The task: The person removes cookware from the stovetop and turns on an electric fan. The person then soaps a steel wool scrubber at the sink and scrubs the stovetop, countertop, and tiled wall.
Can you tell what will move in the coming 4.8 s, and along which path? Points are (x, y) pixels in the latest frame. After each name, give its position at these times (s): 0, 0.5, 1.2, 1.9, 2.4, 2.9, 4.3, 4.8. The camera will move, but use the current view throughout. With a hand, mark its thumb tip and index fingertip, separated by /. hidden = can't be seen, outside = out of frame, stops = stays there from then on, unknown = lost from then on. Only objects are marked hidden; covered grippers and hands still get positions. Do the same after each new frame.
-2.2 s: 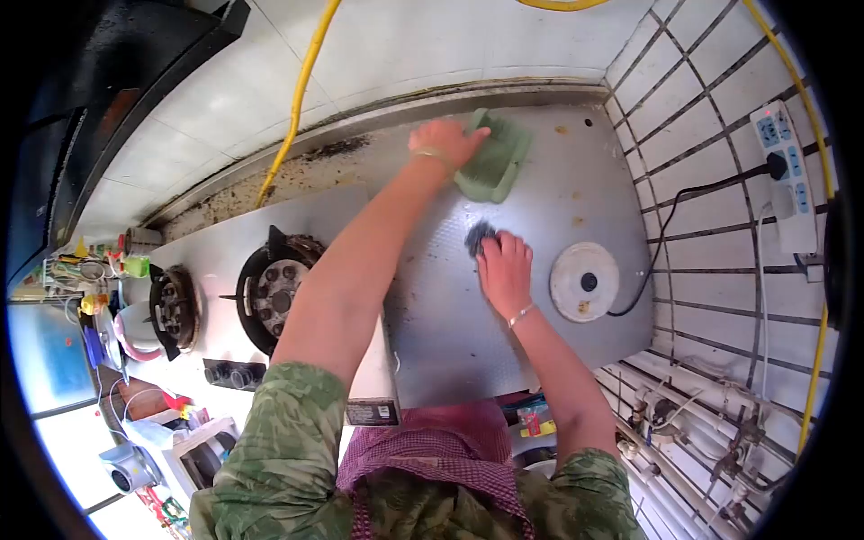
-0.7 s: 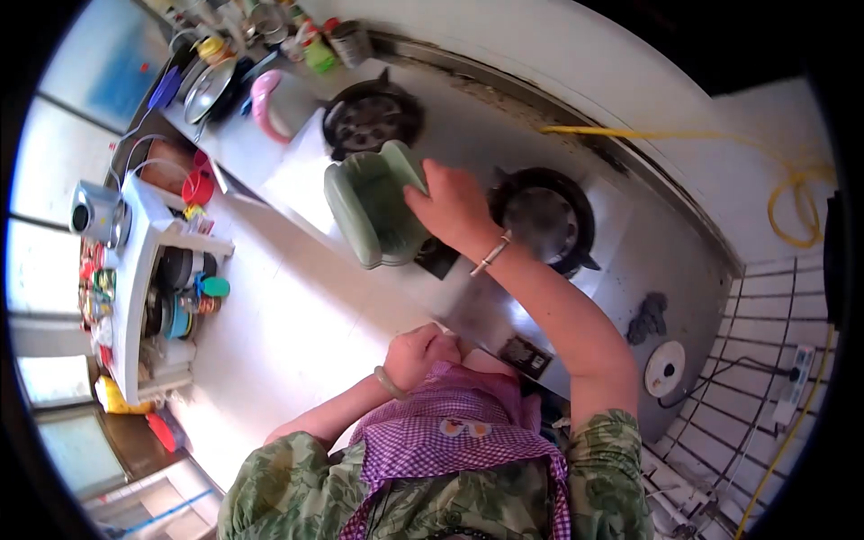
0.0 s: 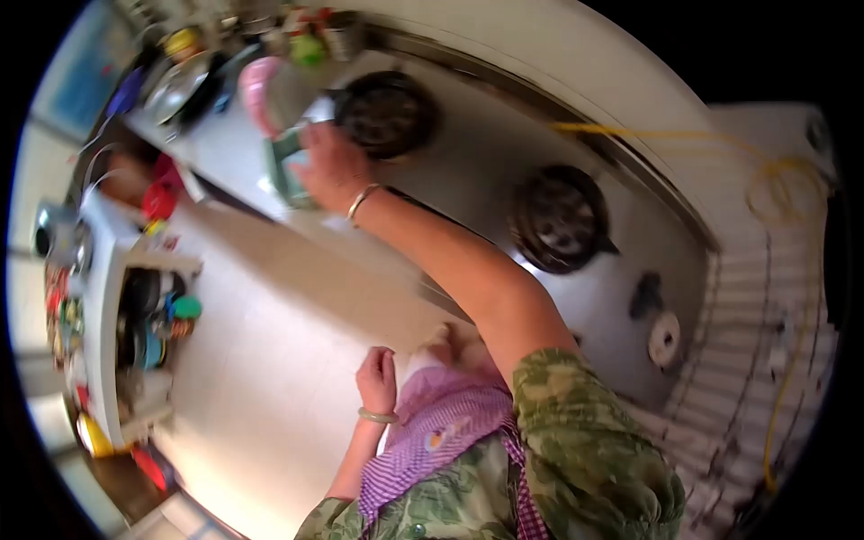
green plastic holder: (289, 169) (314, 165) stops
steel wool scrubber: (645, 296) (644, 294) (617, 195) (598, 162) (643, 197) (660, 209) (634, 155) (619, 140)
left hand: (387, 352)/(390, 352) (524, 321)/(526, 317) (553, 305)/(553, 301) (557, 302)/(558, 296) (550, 305)/(547, 301) (537, 309)/(534, 304) (544, 307)/(545, 302) (547, 305)/(547, 301)
right hand: (297, 169)/(306, 137) (655, 288)/(668, 281) (628, 202)/(633, 194) (617, 175)/(618, 167) (655, 202)/(655, 201) (671, 216)/(670, 214) (644, 160)/(646, 161) (628, 148)/(627, 147)

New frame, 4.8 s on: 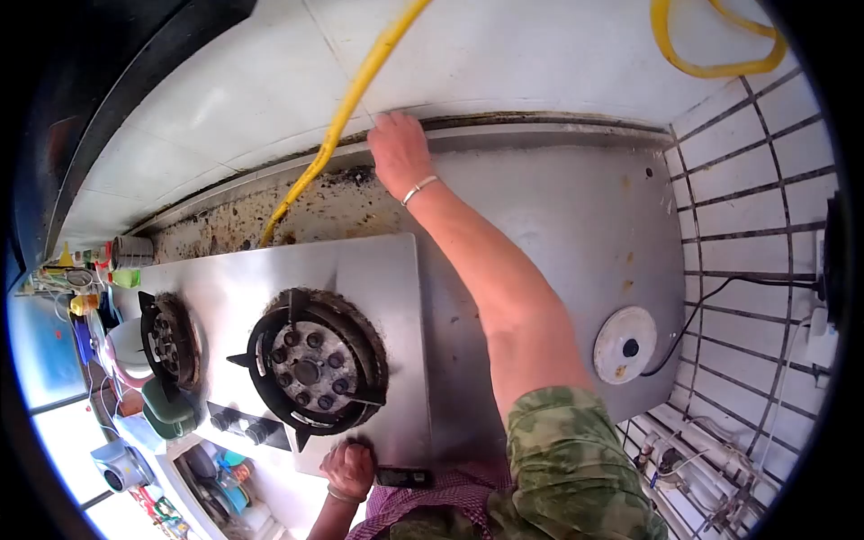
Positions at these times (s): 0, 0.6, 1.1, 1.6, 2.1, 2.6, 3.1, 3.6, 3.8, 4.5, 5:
steel wool scrubber: (382, 126) (603, 119) (655, 127) (633, 127) (653, 127) (662, 164) (644, 160) (669, 218) (655, 175) (662, 160) (668, 137)
right hand: (377, 147)/(377, 144) (602, 128)/(604, 120) (648, 131)/(652, 126) (648, 135)/(649, 132) (646, 133)/(647, 128) (662, 170)/(666, 168) (655, 165)/(656, 162) (664, 224)/(668, 223) (652, 183)/(655, 184) (661, 164)/(665, 163) (665, 144)/(668, 138)

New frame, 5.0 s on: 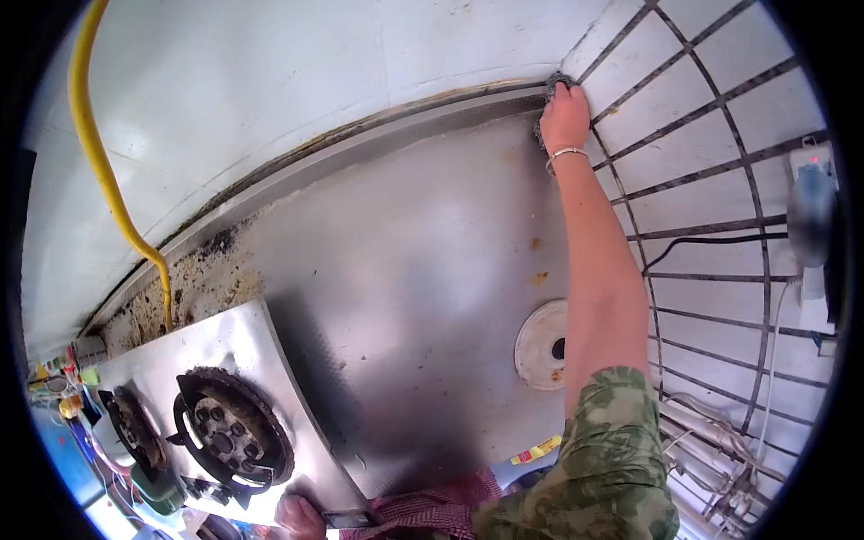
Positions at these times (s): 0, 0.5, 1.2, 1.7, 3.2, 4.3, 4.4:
steel wool scrubber: (556, 88) (533, 123) (452, 135) (321, 184) (312, 198) (481, 171) (503, 152)
right hand: (553, 98)/(557, 89) (534, 123)/(537, 121) (460, 155)/(455, 145) (329, 192)/(331, 193) (323, 197)/(322, 194) (517, 166)/(516, 164) (506, 161)/(504, 156)

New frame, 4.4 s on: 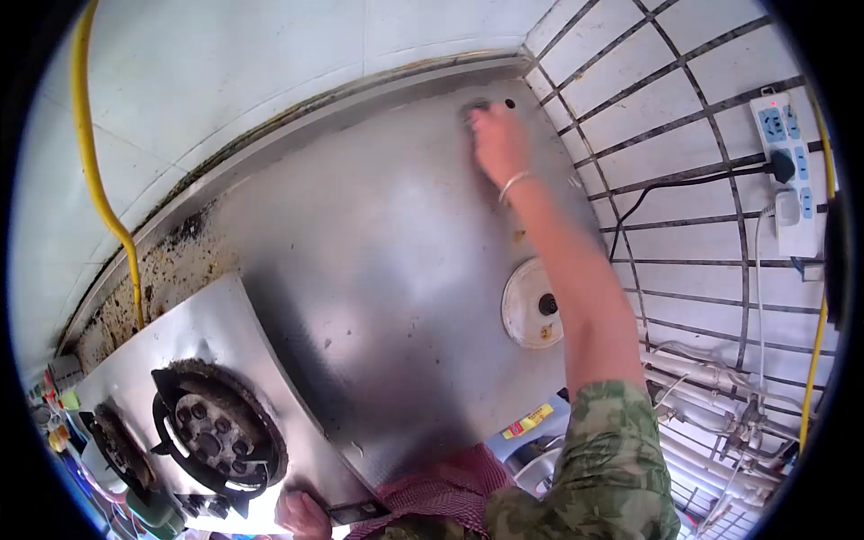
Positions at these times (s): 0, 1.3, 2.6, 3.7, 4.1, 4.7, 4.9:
steel wool scrubber: (477, 115) (598, 253) (521, 190) (327, 398) (326, 404) (308, 368) (353, 438)
white round kettle base with black cord: (537, 304) (545, 321) (579, 345) stops
right hand: (478, 124)/(476, 120) (554, 331)/(558, 313) (512, 194)/(523, 188) (351, 407)/(334, 396) (346, 395)/(333, 387) (313, 381)/(308, 368) (359, 448)/(357, 438)

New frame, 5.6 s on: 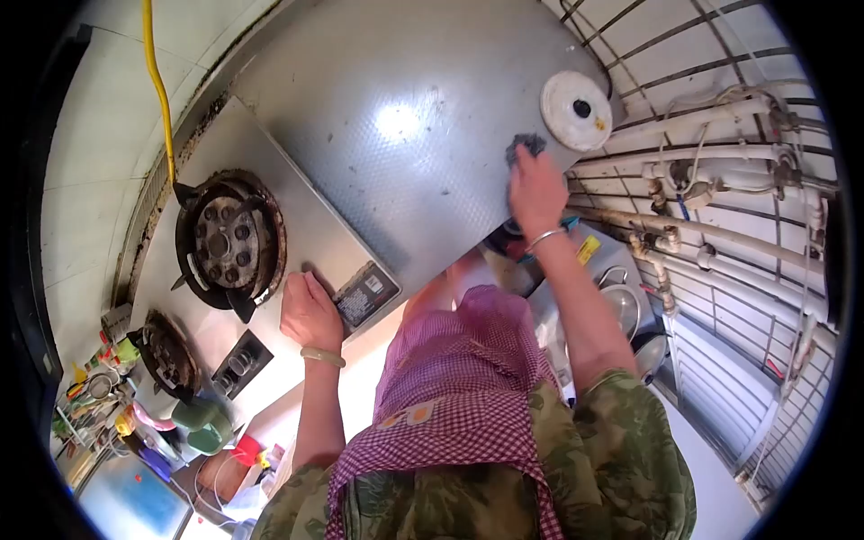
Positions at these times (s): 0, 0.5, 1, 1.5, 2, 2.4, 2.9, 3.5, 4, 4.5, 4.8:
steel wool scrubber: (524, 148) (431, 156) (431, 110) (439, 11) (260, 49) outside outside outside outside outside outside
left hand: (309, 275)/(308, 283) (306, 274)/(305, 279) (307, 274)/(306, 279) (309, 279)/(307, 284) (323, 295)/(316, 297) (314, 284)/(310, 288) (309, 281)/(305, 278) stops
right hand: (513, 166)/(513, 157) (437, 178)/(437, 172) (443, 121)/(445, 118) (432, 25)/(440, 25) (268, 59)/(263, 56) outside outside outside outside outside (467, 3)/(467, 6)

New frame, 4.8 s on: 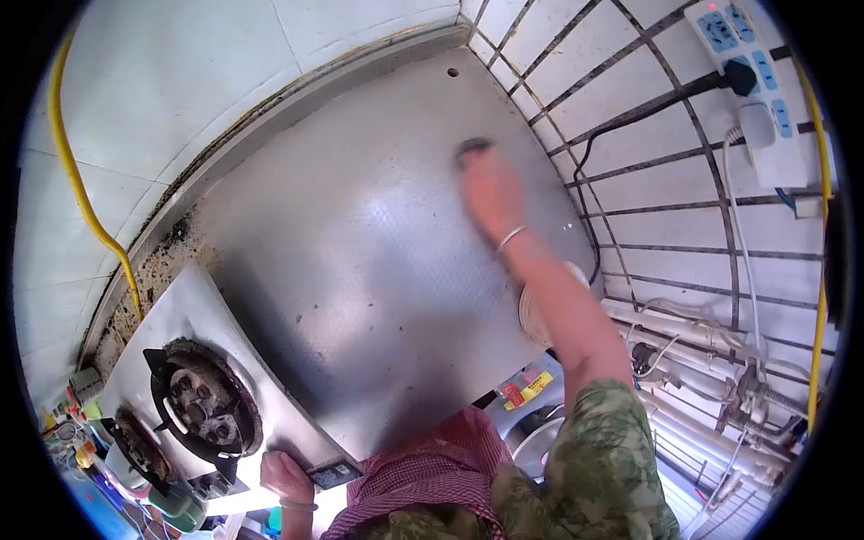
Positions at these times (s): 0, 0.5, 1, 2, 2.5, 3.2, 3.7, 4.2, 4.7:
steel wool scrubber: (473, 150) (435, 290) (592, 345) (493, 272) (562, 192) (562, 187) (587, 233) (562, 297) (506, 265)
left hand: (282, 453)/(284, 459) (282, 453)/(284, 457) (331, 486)/(330, 482) (326, 447)/(321, 453) stops
right hand: (471, 169)/(470, 168) (438, 316)/(435, 300) (586, 350)/(592, 340) (492, 290)/(493, 284) (555, 207)/(560, 194) (562, 210)/(568, 201) (579, 248)/(583, 244) (554, 305)/(558, 301) (505, 286)/(509, 278)

